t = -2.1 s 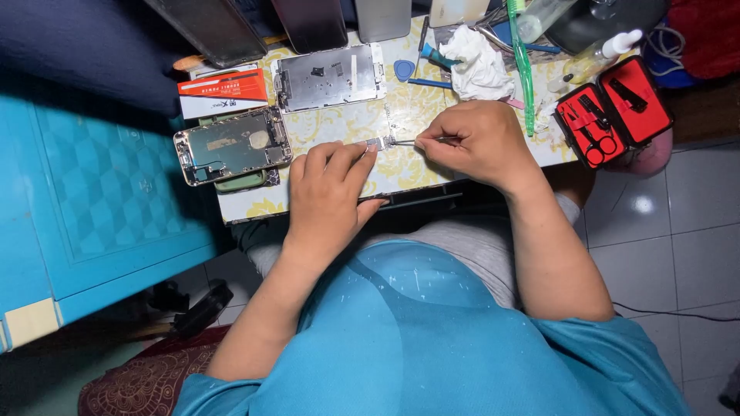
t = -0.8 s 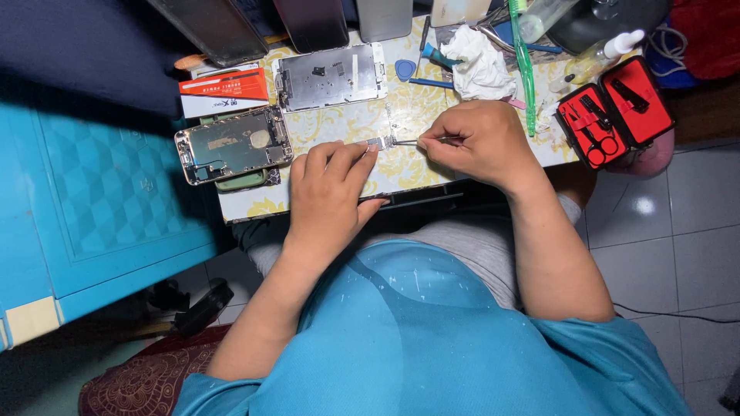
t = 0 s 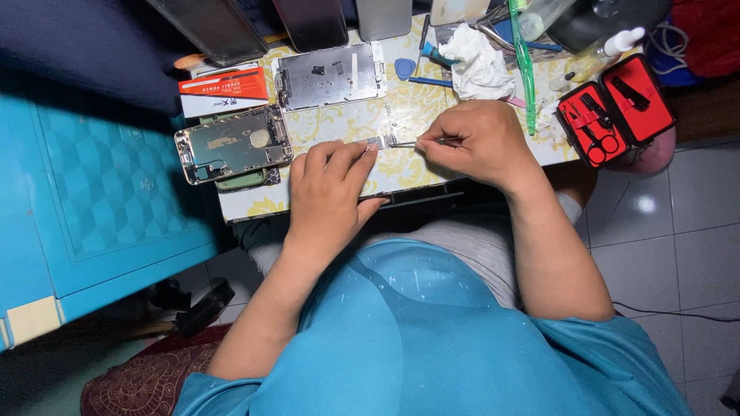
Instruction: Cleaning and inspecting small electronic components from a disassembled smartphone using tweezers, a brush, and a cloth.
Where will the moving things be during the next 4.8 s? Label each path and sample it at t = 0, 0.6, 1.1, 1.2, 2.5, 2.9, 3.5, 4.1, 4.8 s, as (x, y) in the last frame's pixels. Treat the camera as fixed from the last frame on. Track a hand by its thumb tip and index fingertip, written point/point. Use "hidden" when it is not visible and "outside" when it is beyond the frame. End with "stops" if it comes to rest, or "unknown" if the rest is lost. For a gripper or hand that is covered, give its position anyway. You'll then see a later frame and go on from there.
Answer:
left hand: (380, 198)/(373, 151) (379, 200)/(373, 152) (380, 200)/(374, 152) (380, 199)/(374, 152) (380, 200)/(373, 151) (366, 202)/(372, 152) stops

